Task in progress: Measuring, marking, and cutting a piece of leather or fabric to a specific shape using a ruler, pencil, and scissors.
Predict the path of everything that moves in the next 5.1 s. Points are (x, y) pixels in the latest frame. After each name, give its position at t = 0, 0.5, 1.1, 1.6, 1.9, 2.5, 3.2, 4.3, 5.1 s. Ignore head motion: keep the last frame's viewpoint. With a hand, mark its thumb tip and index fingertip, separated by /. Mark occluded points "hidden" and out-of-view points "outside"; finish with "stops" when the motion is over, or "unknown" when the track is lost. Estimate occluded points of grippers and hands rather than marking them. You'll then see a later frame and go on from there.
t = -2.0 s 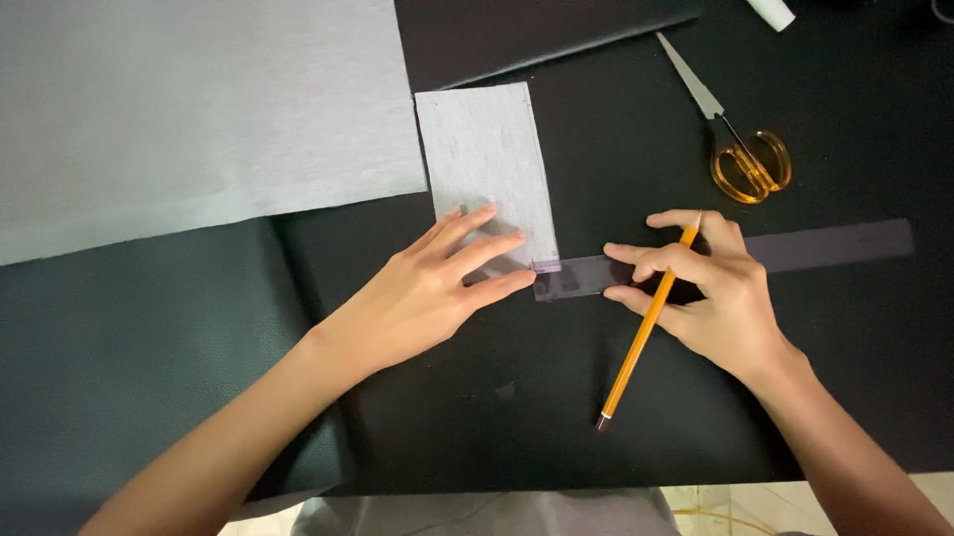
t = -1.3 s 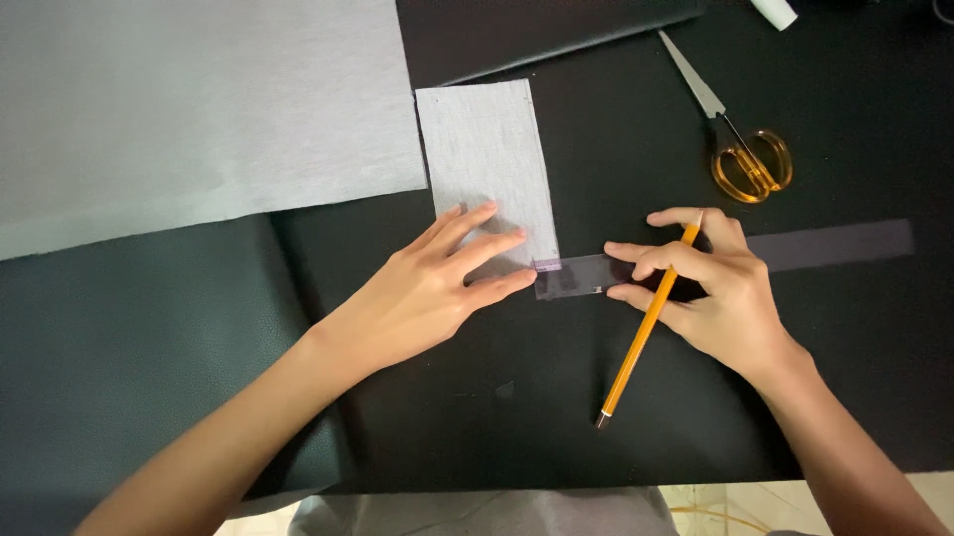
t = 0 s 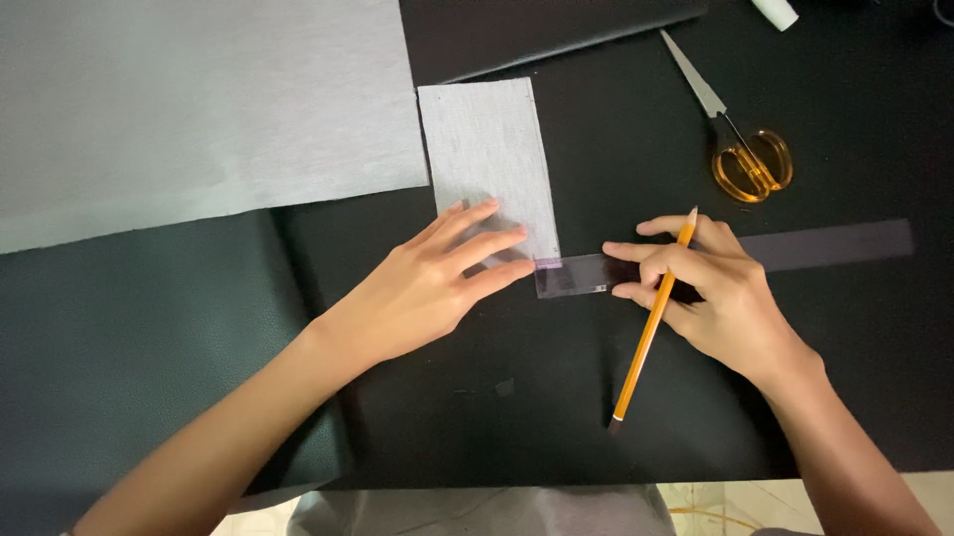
small gray fabric rectangle: (489, 179) (489, 177) (489, 177) (490, 176) (489, 176) (489, 178) (527, 239) stops
translucent purple ruler: (724, 258) (725, 256) (724, 253) (724, 254) (723, 254) (724, 255) (788, 281) (769, 297) (787, 319)
yellow pencil: (653, 320) (654, 319) (654, 317) (655, 317) (665, 311) (670, 311) (746, 282) (730, 372) (736, 391)
left hand: (461, 266)/(524, 267) (482, 291)/(543, 280) (481, 295)/(543, 281) (485, 299)/(542, 281) (482, 295)/(541, 281) (488, 291)/(543, 282) (444, 258)/(505, 260) (469, 286)/(491, 286) (556, 375)/(591, 320)
right hand: (619, 294)/(656, 294) (622, 294)/(657, 294) (622, 295)/(650, 293) (623, 298)/(651, 293) (631, 293)/(659, 288) (630, 293)/(673, 293) (707, 255)/(764, 264) (682, 332)/(733, 346) (690, 335)/(729, 355)

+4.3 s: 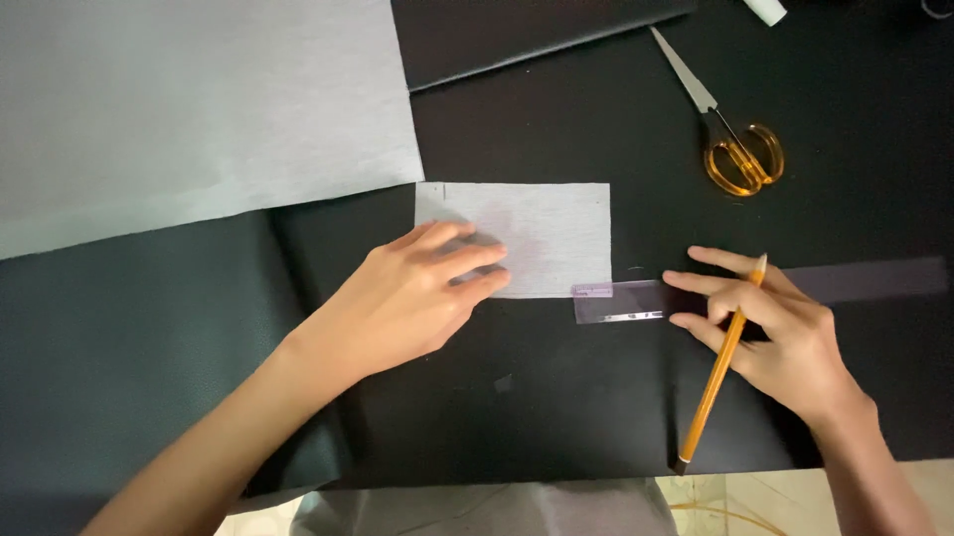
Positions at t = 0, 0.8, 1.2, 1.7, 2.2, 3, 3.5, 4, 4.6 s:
translucent purple ruler: (760, 289) (778, 311) stops
yellow pencil: (723, 363) (730, 383) stops
left hand: (464, 284)/(486, 283) (552, 370)/(585, 315) stops

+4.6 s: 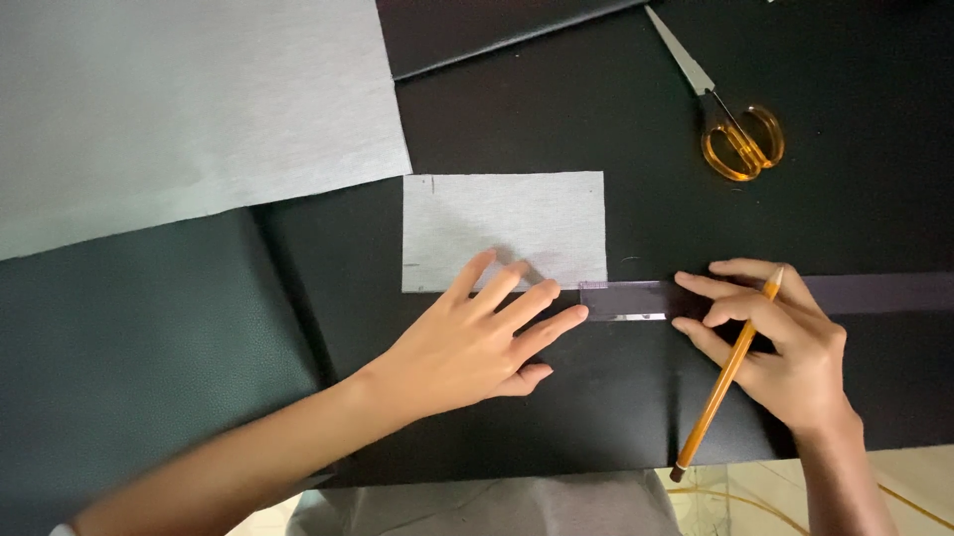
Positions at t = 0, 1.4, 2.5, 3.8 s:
translucent purple ruler: (775, 296) (773, 295) (778, 297) (745, 325)
yellow pencil: (729, 372) (763, 271) (829, 295) (742, 285)
left hand: (548, 364)/(579, 310) (546, 364)/(577, 307) (550, 360)/(579, 310) (505, 286)/(541, 278)
right hand: (678, 318)/(712, 333) (617, 249)/(659, 287) (755, 234)/(741, 229) (620, 248)/(611, 266)

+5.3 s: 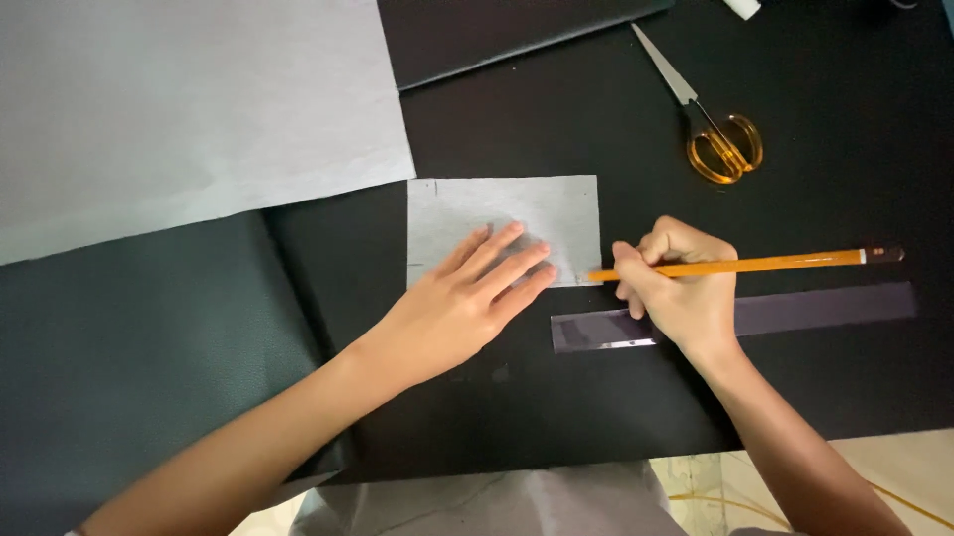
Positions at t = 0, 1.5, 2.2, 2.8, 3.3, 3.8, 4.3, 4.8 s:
small gray fabric rectangle: (504, 232) (503, 231) (503, 230) (504, 231) (503, 231) (505, 241) (531, 246) (520, 210)
yellow pencil: (742, 265) (742, 270) (743, 268) (741, 269) (748, 267) (698, 271) (676, 259) (679, 363)
left hand: (499, 285)/(543, 274) (500, 290)/(545, 273) (499, 289)/(546, 272) (500, 288)/(543, 273) (499, 286)/(543, 276) (517, 328)/(546, 329) (530, 318)/(518, 339) (487, 258)/(504, 203)
right hand: (617, 243)/(646, 286) (618, 248)/(647, 287) (622, 233)/(640, 273) (620, 239)/(642, 280) (623, 246)/(650, 288) (639, 206)/(615, 197) (621, 259)/(652, 240) (602, 344)/(659, 337)

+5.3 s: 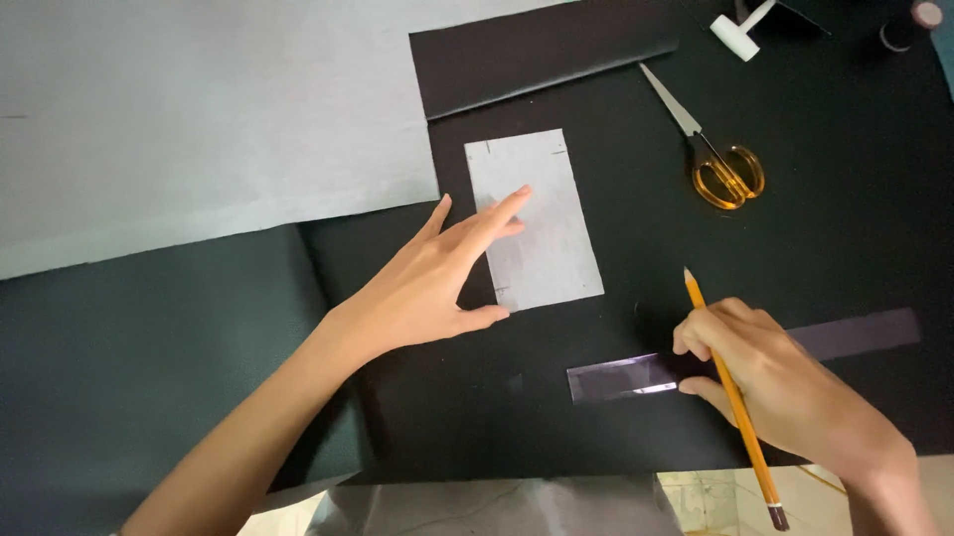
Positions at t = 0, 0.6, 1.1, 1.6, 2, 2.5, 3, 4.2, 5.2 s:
translucent purple ruler: (745, 356) (724, 314) (751, 288) (718, 272) (716, 271) (718, 288) (726, 313) stops
yellow pencil: (735, 398) (734, 346) (753, 308) (721, 291) (726, 288) (720, 322) (717, 369) stops
left hand: (504, 314)/(523, 191) (510, 324)/(536, 212) (486, 310)/(530, 229) (509, 316)/(517, 271) (513, 314)/(531, 277) (499, 295)/(508, 280) (511, 305)/(527, 291) (530, 351)/(555, 315) (531, 350)/(554, 315)
right hand: (685, 393)/(691, 372) (669, 324)/(714, 323) (690, 275)/(725, 281) (658, 255)/(671, 242) (637, 266)/(631, 255) (669, 303)/(679, 304) (667, 334)/(687, 345) stops

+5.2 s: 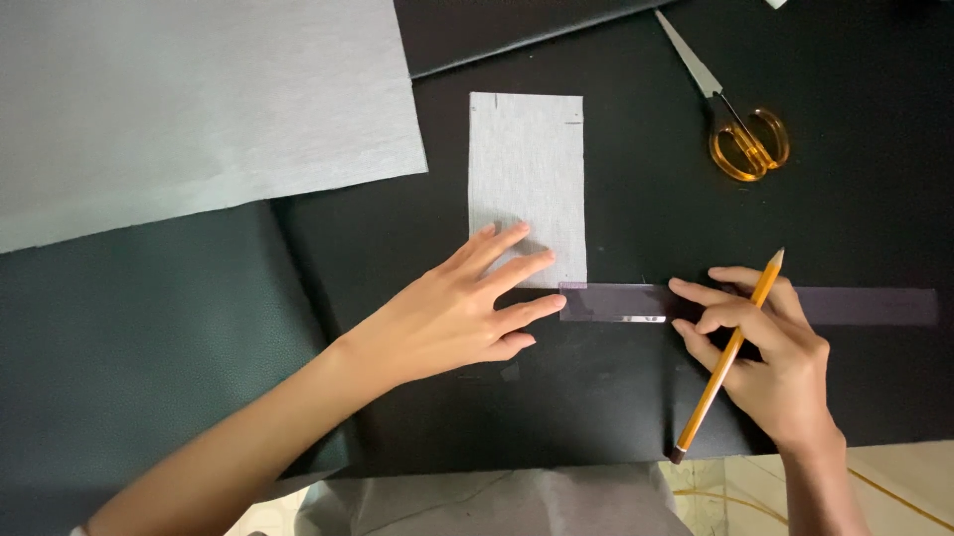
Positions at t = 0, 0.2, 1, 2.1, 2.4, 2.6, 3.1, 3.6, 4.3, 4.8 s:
translucent purple ruler: (748, 305) (749, 304) (747, 305) (744, 305) (743, 303) (744, 304) (744, 303) (745, 304) (766, 283) (764, 281)
yellow pencil: (729, 356) (729, 355) (754, 283) (744, 278) (742, 277) (739, 277) (729, 283) (729, 280) (757, 261) (734, 257)
left hand: (532, 337)/(557, 301) (530, 341)/(556, 300) (528, 343)/(554, 303) (529, 343)/(555, 300) (529, 341)/(555, 299) (529, 343)/(555, 299) (528, 339)/(555, 296) (529, 335)/(555, 299) (534, 318)/(537, 283) (529, 311)/(539, 283)
right hand: (677, 323)/(705, 339) (679, 322)/(703, 337) (598, 255)/(629, 275) (597, 250)/(633, 284) (595, 249)/(631, 283) (593, 250)/(626, 284) (585, 254)/(620, 290) (586, 253)/(622, 289) (591, 249)/(635, 266) (595, 236)/(622, 272)

